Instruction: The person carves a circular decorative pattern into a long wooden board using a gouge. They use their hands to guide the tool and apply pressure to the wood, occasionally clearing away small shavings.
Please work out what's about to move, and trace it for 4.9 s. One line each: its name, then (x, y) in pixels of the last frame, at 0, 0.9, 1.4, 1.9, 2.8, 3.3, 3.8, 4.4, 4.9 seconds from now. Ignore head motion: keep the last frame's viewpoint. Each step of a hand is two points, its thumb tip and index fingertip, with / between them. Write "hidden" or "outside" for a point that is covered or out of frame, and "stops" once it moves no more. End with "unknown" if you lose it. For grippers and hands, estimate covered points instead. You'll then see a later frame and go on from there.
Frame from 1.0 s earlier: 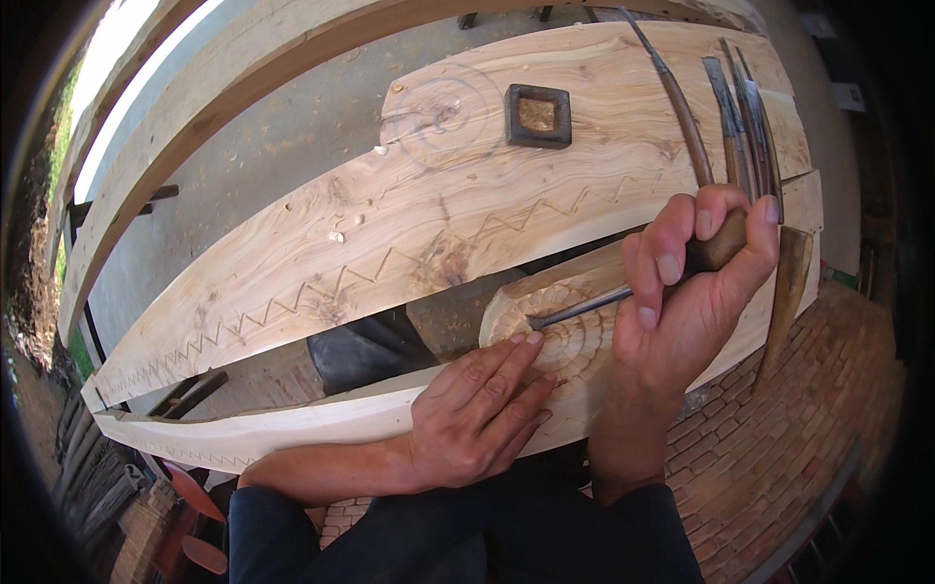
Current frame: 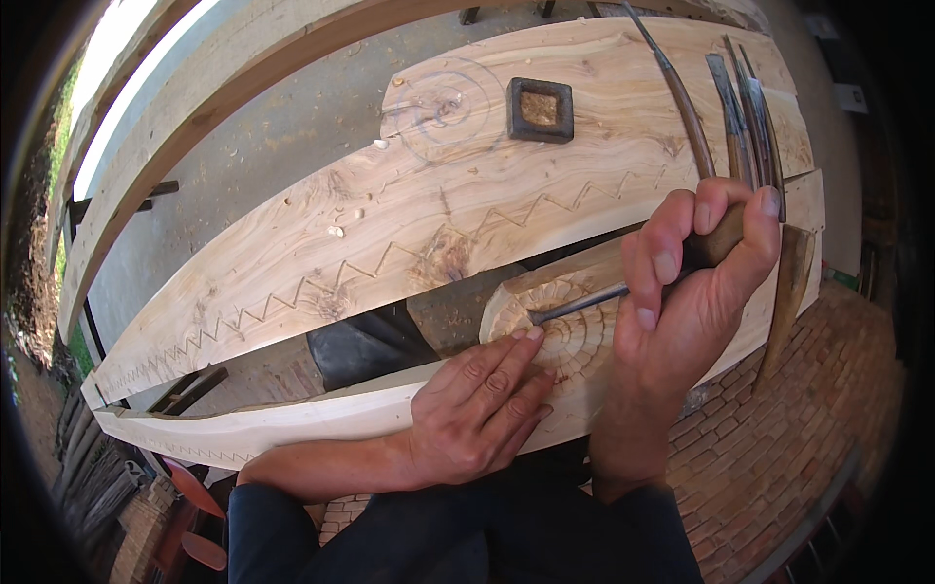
steel gouge with wooden handle: (614, 291) (607, 293) (643, 294) (463, 403) (468, 377) (465, 377) (466, 370) (454, 400) (649, 291)
left hand: (538, 405)/(546, 372) (537, 418)/(546, 401) (531, 417)/(542, 402) (501, 387)/(494, 351) (497, 384)/(490, 355) (497, 388)/(490, 362) (499, 383)/(491, 361) (509, 393)/(501, 375) (528, 398)/(531, 378)
right hand: (780, 194)/(705, 209) (776, 179)/(710, 202) (812, 204)/(753, 225) (292, 521)/(355, 488) (295, 490)/(353, 452) (296, 488)/(353, 451) (285, 464)/(349, 436) (299, 473)/(355, 462) (845, 193)/(754, 211)

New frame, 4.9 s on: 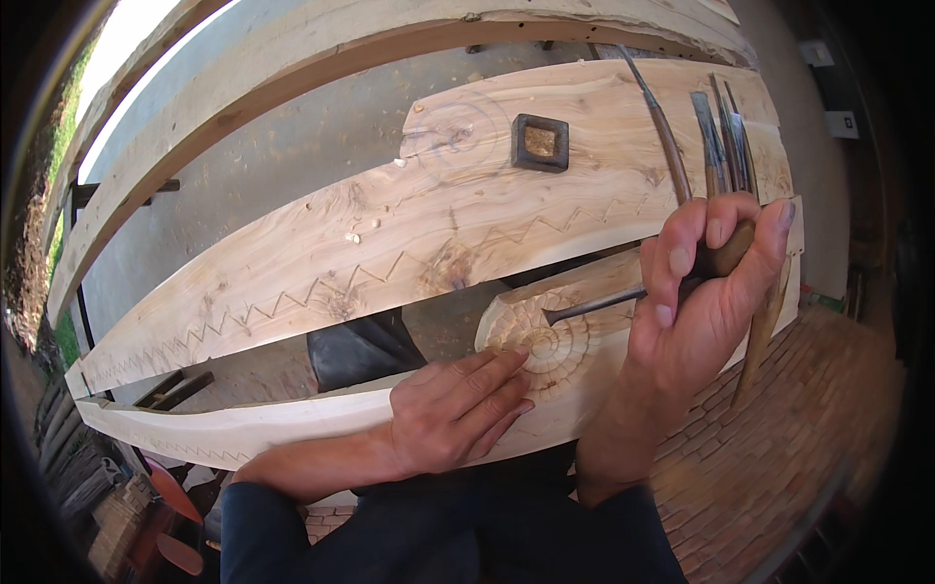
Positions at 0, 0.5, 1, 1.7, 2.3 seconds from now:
steel gouge with wooden handle: (628, 295) (585, 292) (548, 289) (589, 295) (569, 290)
left hand: (519, 401)/(523, 380) (520, 396)/(525, 371) (534, 421)/(532, 408) (535, 429)/(530, 416) (520, 397)/(520, 376)
right hand: (798, 206)/(717, 226) (724, 166)/(653, 212) (623, 125)/(586, 212) (726, 156)/(661, 214) (681, 139)/(627, 204)

